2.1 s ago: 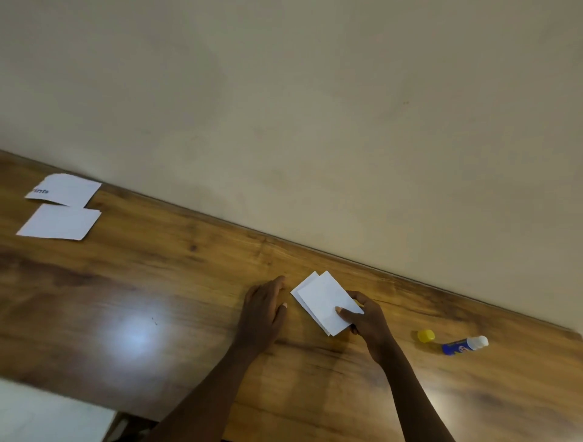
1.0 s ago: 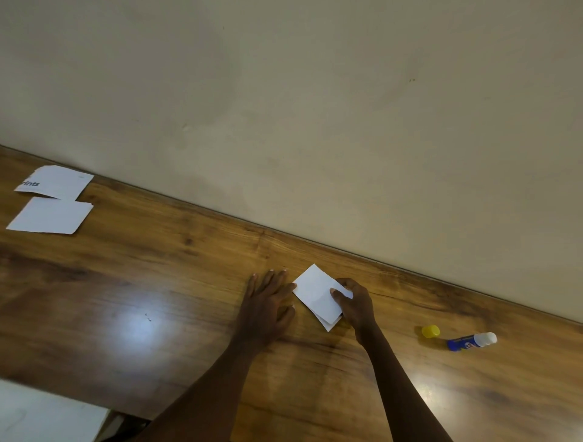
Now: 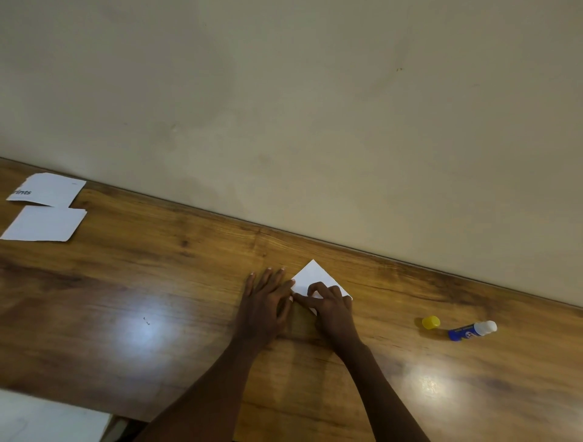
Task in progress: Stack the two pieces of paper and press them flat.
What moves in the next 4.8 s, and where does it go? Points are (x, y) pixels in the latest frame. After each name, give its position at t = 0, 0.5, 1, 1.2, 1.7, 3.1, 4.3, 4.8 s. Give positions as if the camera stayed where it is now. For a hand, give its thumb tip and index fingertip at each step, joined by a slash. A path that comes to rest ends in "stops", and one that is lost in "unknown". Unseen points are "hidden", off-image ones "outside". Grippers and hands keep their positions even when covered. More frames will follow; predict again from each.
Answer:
white paper piece: (319, 290) (322, 291) (318, 287) (315, 284) (316, 282) (315, 296) (307, 301) (309, 300)
left hand: (288, 293)/(292, 273) (289, 293)/(292, 273) (289, 292)/(291, 271) (289, 292)/(292, 271) (290, 294)/(292, 273) (294, 297)/(294, 275) (297, 302)/(295, 277) (298, 302)/(294, 277)
right hand: (314, 304)/(295, 287) (327, 325)/(314, 303) (308, 288)/(299, 272) (319, 284)/(302, 269) (316, 274)/(325, 262) (310, 298)/(313, 274) (315, 286)/(303, 272) (325, 285)/(329, 271)

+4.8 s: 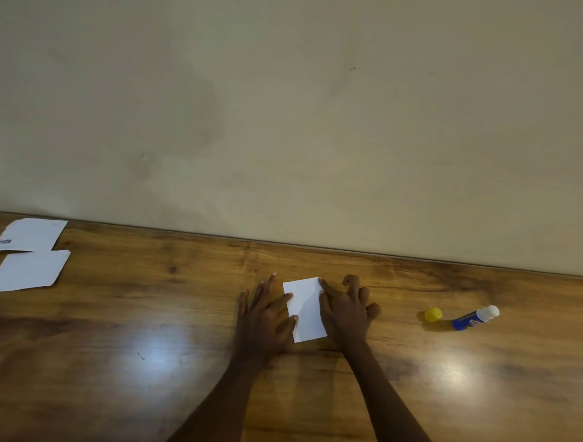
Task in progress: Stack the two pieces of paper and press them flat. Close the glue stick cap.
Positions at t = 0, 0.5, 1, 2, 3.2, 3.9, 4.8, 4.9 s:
white paper piece: (306, 310) (308, 309) (309, 309) (324, 280) stops
blue glue stick: (475, 318) (475, 318) (475, 318) (475, 318) (473, 317) (494, 251) hidden hidden
yellow glue stick cap: (433, 314) (433, 314) (433, 314) (433, 314) (430, 313) (408, 224) hidden hidden
left hand: (295, 313)/(289, 288) (295, 313)/(289, 288) (294, 312)/(289, 287) (298, 312)/(282, 278) (446, 321)/(434, 289) (422, 222)/(431, 216) unknown
right hand: (321, 292)/(324, 277) (329, 356)/(331, 333) (311, 315)/(335, 308) (328, 289)/(343, 273) (459, 327)/(477, 308) (480, 249)/(478, 254) unknown

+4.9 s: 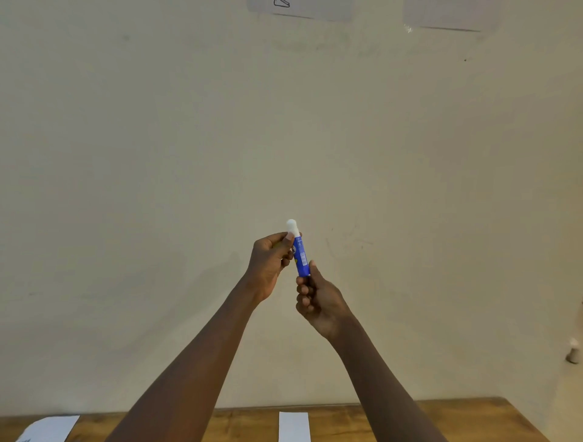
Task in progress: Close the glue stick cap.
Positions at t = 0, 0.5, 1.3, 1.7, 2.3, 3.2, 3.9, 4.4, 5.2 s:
blue glue stick: (299, 250) (308, 244) (316, 244) (319, 239) (313, 240) (310, 239) (302, 243) (312, 242) (316, 241)
left hand: (291, 234)/(302, 237) (298, 229)/(310, 230) (307, 229)/(319, 230) (308, 224)/(320, 223) (304, 223)/(318, 224) (298, 221)/(309, 221) (289, 225)/(299, 231) (297, 223)/(310, 223) (302, 222)/(315, 226)
right hand: (309, 262)/(296, 282) (322, 255)/(307, 261) (333, 257)/(313, 263) (325, 257)/(317, 254) (324, 248)/(312, 251) (324, 246)/(309, 254) (309, 251)/(308, 259) (326, 244)/(305, 265) (331, 246)/(314, 267)

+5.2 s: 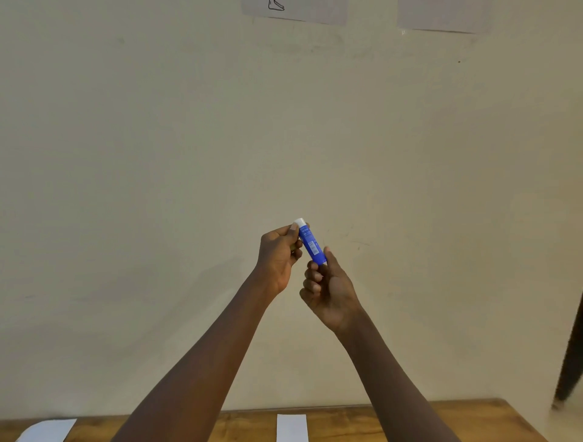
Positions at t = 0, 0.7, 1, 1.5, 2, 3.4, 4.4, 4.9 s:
blue glue stick: (311, 242) (298, 250) (301, 245) (302, 247) (299, 256) (302, 270) (331, 357) (348, 421)
yellow glue stick cap: hidden hidden hidden hidden (283, 235) (289, 247) (337, 342) (350, 410)
left hand: (296, 224)/(310, 227) (286, 232)/(295, 238) (289, 227)/(301, 228) (289, 233)/(297, 235) (277, 223)/(283, 209) (299, 244)/(303, 225) (290, 352)/(275, 325) outside/(270, 416)
right hand: (326, 247)/(309, 268) (302, 255)/(304, 269) (315, 250)/(297, 266) (315, 255)/(302, 269) (307, 267)/(297, 267) (308, 281)/(298, 286) (323, 357)/(329, 360) (342, 426)/(349, 426)

